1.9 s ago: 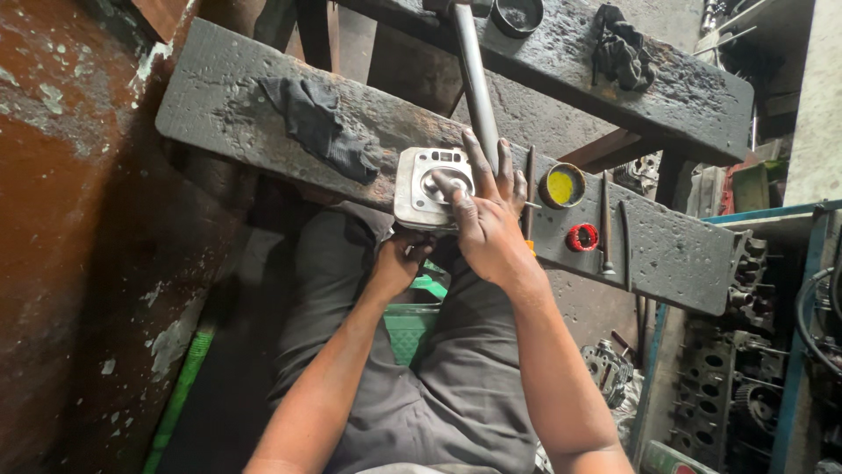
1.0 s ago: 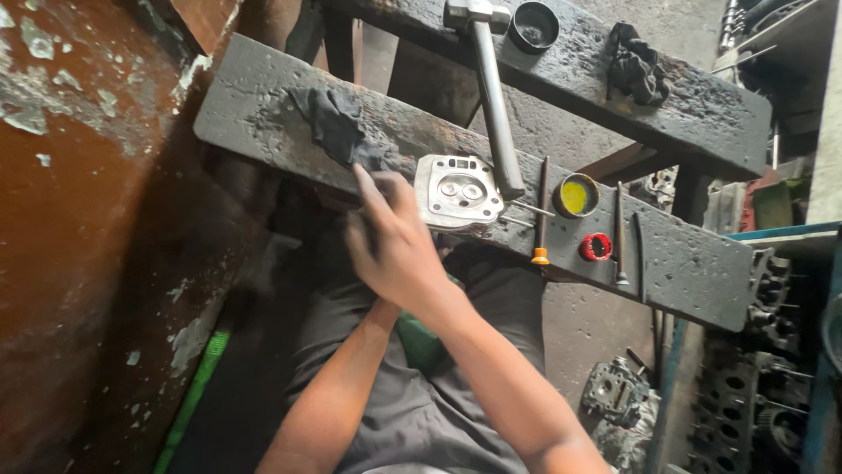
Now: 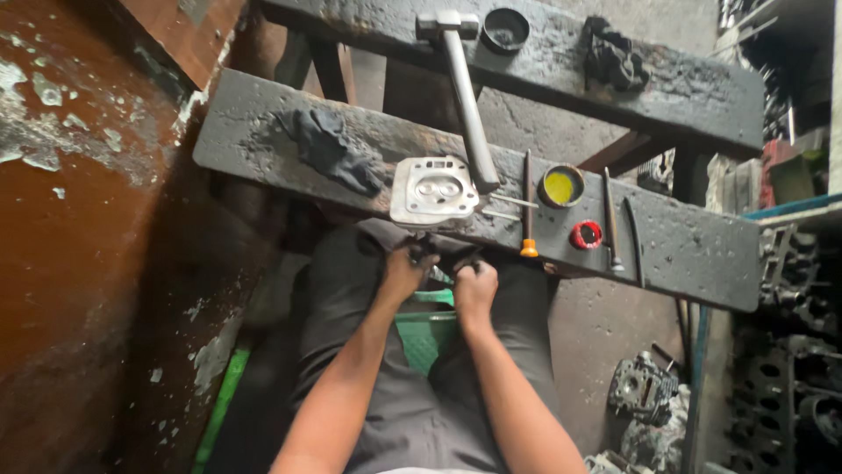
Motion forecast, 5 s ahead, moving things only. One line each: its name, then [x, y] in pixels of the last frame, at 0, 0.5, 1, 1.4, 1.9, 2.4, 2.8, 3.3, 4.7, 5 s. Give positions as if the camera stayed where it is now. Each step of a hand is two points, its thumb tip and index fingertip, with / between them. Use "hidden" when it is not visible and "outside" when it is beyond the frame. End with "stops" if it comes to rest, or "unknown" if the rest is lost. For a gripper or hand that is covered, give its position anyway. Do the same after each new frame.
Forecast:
black rubber hose: [424, 246] [424, 249] [419, 260] [418, 262] [418, 260] [410, 261] [408, 259] [405, 256] [414, 257] [402, 268]
round metal engine valve: [426, 188] [418, 190] [415, 186] [414, 186] [412, 186] [415, 191] [411, 190] [405, 188] [407, 187] [406, 200]
left hand: [436, 260]/[425, 248] [427, 261]/[417, 250] [425, 262]/[419, 255] [422, 253]/[414, 246] [411, 248]/[424, 245] [407, 237]/[419, 241] [403, 239]/[414, 243] [397, 245]/[410, 251] [400, 265]/[410, 265] [394, 257]/[405, 265]
right hand: [467, 270]/[458, 268] [429, 273]/[424, 250] [424, 271]/[424, 257] [416, 285]/[410, 283] [425, 284]/[427, 279] [418, 261]/[401, 263] [419, 264]/[395, 262] [414, 253]/[395, 252] [443, 229]/[423, 229] [431, 247]/[409, 237]

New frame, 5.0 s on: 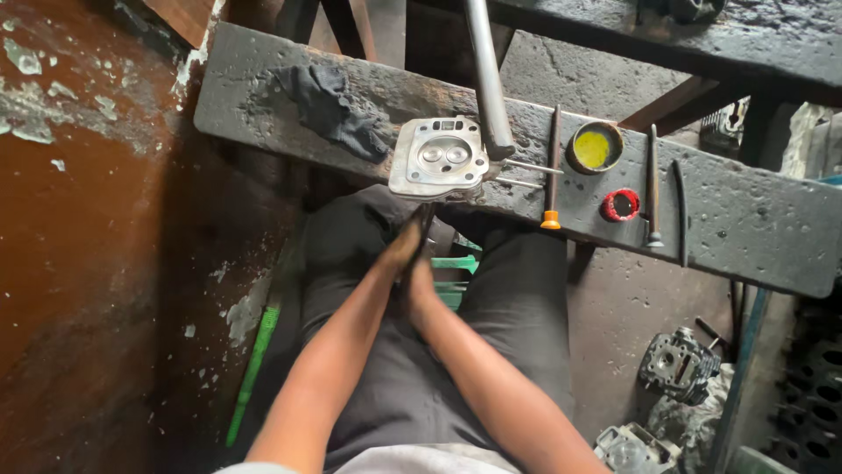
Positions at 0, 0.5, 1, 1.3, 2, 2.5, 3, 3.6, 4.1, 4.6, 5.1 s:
black rubber hose: [425, 229] [430, 227] [441, 221] [428, 227] [438, 218] [432, 224] [426, 222] [446, 213] [449, 216] [431, 223] [427, 229]
round metal engine valve: [433, 154] [433, 150] [439, 145] [430, 155] [441, 142] [434, 152] [430, 149] [441, 137] [438, 142] [429, 150] [425, 158]
right hand: [454, 208]/[432, 196] [455, 207]/[437, 201] [472, 190]/[454, 185] [445, 214]/[429, 212] [468, 192]/[452, 192] [440, 206]/[426, 205] [455, 203]/[430, 203] [488, 171]/[466, 171] [487, 174]/[464, 174] [465, 193]/[443, 192] [452, 208]/[441, 209]

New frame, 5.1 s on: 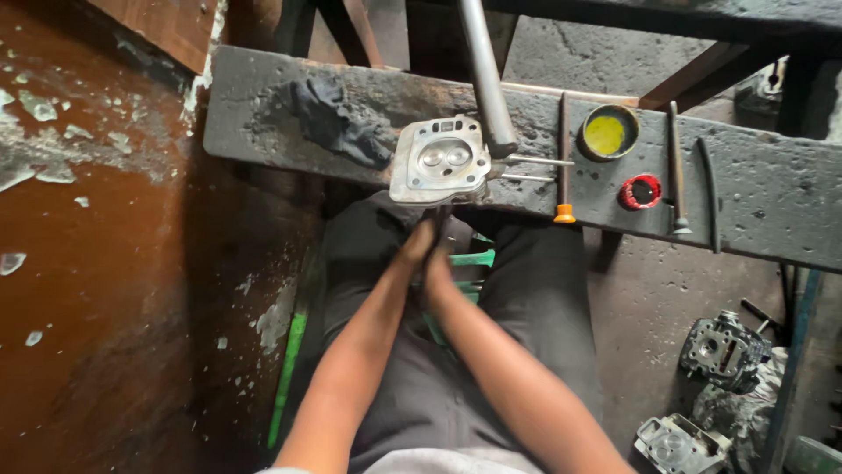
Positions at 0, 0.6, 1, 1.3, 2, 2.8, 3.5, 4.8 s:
black rubber hose: [438, 229] [440, 222] [436, 218] [442, 228] [458, 221] [451, 216] [433, 226] [436, 232]
right hand: [462, 207]/[451, 209] [459, 197]/[447, 195] [456, 188]/[441, 193] [454, 207]/[442, 209] [486, 176]/[471, 177] [483, 175]/[464, 181] [445, 210]/[433, 210] [452, 215]/[442, 214]

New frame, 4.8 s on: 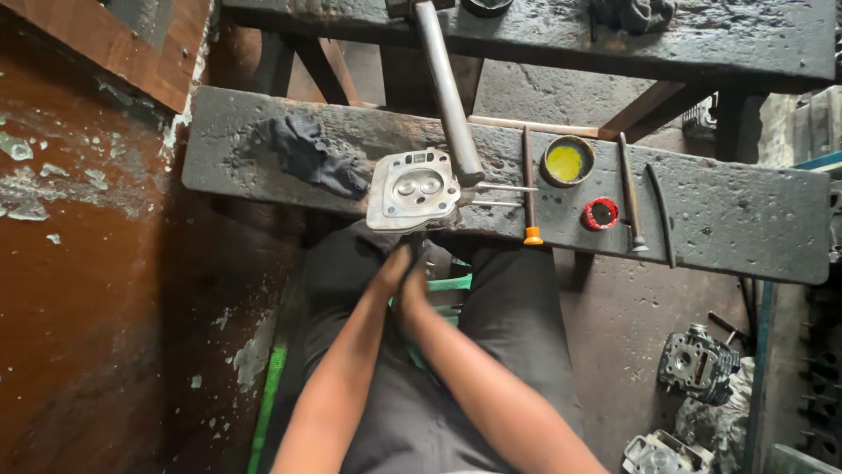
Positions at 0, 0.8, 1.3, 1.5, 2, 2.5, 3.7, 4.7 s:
black rubber hose: [414, 253] [437, 244] [440, 241] [436, 242] [438, 238] [434, 237] [435, 237] [440, 234]
round metal engine valve: [407, 187] [428, 177] [435, 177] [439, 177] [441, 177] [435, 173] [437, 173] [446, 172]
left hand: [409, 235]/[427, 243] [442, 254]/[436, 240] stops
right hand: [429, 236]/[419, 235] [461, 278]/[458, 265] [609, 185]/[613, 157] [607, 193]/[616, 173] [606, 191]/[610, 174] [615, 211]/[609, 168] [465, 202]/[454, 142] [419, 215]/[403, 199]

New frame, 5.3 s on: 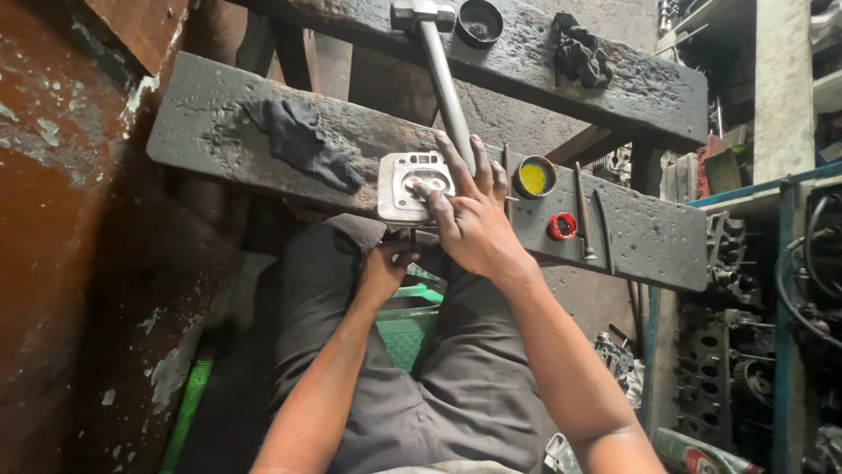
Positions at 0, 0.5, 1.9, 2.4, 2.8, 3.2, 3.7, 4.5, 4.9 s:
black rubber hose: [412, 238] [405, 241] [411, 238] [411, 237] [409, 239] [407, 241] [406, 239] [393, 245] [400, 243]
round metal engine valve: [412, 183] [412, 184] [410, 180] [410, 180] [412, 182] [413, 184] [412, 183] [388, 174] [391, 173]
left hand: [416, 255]/[413, 246] [414, 255]/[404, 247] [416, 252]/[414, 245] [423, 256]/[416, 244] [416, 247]/[405, 239] [429, 259]/[421, 251] [415, 260]/[406, 256] [377, 242]/[390, 242] [388, 245]/[404, 249]
right hand: [437, 198]/[415, 190] [466, 185]/[430, 186] [443, 191]/[421, 181] [445, 192]/[419, 182] [401, 199]/[408, 149] [281, 166]/[297, 141] [378, 277]/[371, 270] [403, 230]/[392, 228] [416, 222]/[401, 217]

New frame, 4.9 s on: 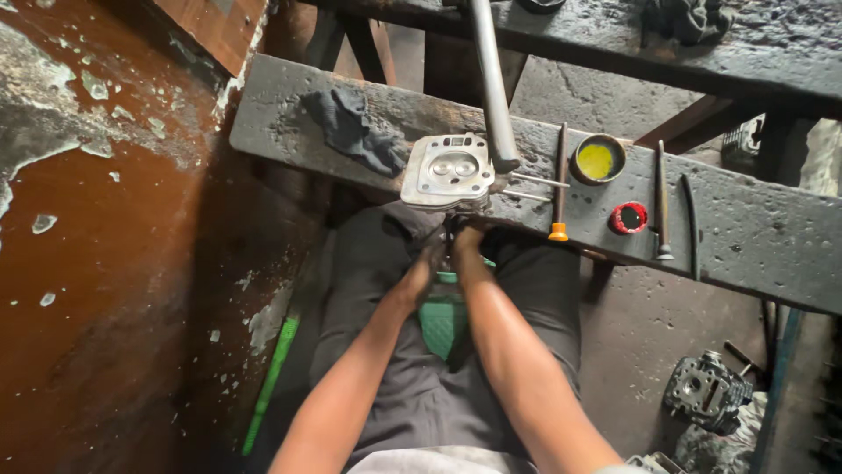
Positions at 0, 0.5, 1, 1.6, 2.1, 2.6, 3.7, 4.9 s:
black rubber hose: [449, 238] [436, 244] [430, 254] [433, 249] [438, 246] [445, 246] [421, 247] [442, 244]
round metal engine valve: [442, 167] [439, 174] [436, 185] [438, 180] stops
left hand: [434, 240]/[454, 245] [432, 236]/[445, 238] [427, 240]/[442, 243] [428, 248]/[440, 250] [427, 250]/[441, 248] [426, 255]/[439, 251] [421, 229]/[436, 242] [429, 250]/[442, 254]
right hand: [466, 217]/[453, 212] [454, 230]/[438, 226] [456, 227]/[440, 229] [461, 225]/[444, 222] [468, 220]/[451, 214] [459, 228]/[441, 224] [447, 228]/[430, 223] [470, 211]/[451, 210]

